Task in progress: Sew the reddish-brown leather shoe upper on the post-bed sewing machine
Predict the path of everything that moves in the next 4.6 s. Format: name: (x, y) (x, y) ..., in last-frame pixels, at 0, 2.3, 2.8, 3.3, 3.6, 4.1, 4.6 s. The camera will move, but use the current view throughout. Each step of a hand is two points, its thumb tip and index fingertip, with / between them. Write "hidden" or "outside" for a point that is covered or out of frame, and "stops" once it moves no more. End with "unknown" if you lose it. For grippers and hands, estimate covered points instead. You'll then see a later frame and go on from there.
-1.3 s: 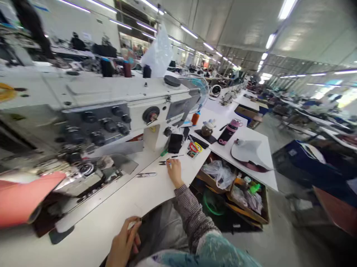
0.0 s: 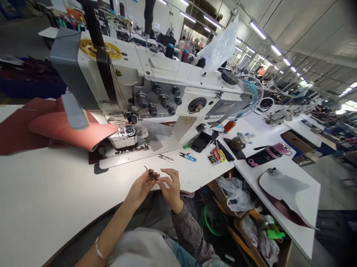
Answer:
small black-handled screwdriver: (151, 173) hidden hidden hidden (169, 186) hidden hidden
small metal bobbin: (151, 173) hidden hidden hidden hidden hidden (205, 121)
left hand: (149, 171)/(153, 172) (186, 208)/(181, 211) unknown

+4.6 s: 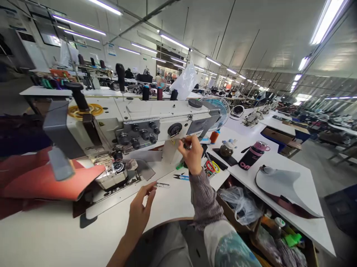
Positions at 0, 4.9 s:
right hand: (179, 144)/(183, 145) (175, 131)/(180, 133)

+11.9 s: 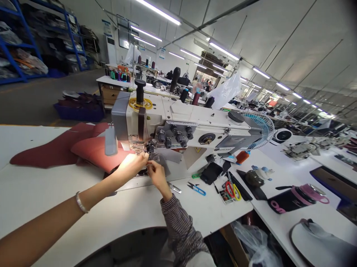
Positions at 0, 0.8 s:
right hand: (149, 166)/(144, 166) (129, 193)/(123, 195)

